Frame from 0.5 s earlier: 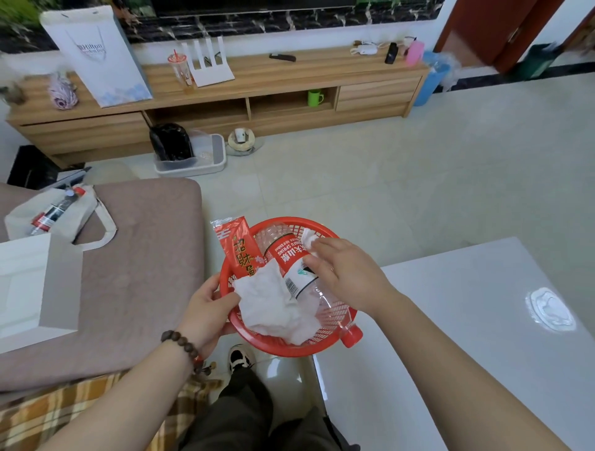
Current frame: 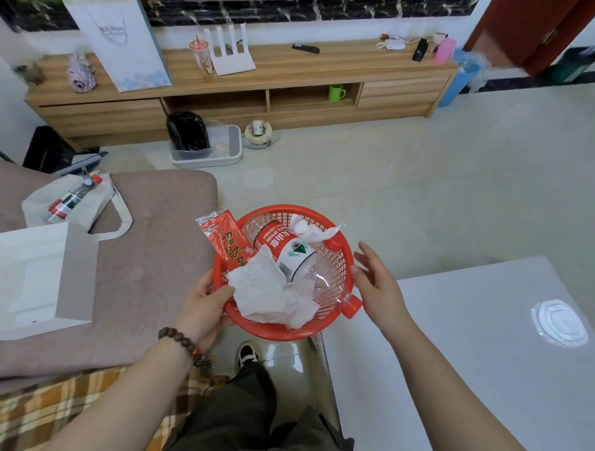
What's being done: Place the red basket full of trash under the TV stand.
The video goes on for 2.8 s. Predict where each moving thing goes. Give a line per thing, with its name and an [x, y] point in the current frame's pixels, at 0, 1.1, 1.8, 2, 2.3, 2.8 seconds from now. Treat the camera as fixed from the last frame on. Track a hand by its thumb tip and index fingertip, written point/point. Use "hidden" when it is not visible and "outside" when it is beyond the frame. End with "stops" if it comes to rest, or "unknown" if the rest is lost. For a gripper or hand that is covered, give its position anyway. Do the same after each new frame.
red plastic basket of trash: [284, 272] [263, 154] [330, 77] [332, 69] [341, 50] [340, 53]
left hand: [236, 285]/[236, 267] [219, 142]/[226, 148] [293, 73]/[302, 80] [298, 67]/[305, 72] [313, 48]/[319, 55] [315, 53]/[319, 54]
right hand: [351, 266]/[356, 242] [305, 156]/[306, 146] [362, 78]/[361, 61] [362, 67]/[362, 56] [367, 44]/[366, 40] [360, 48]/[358, 48]

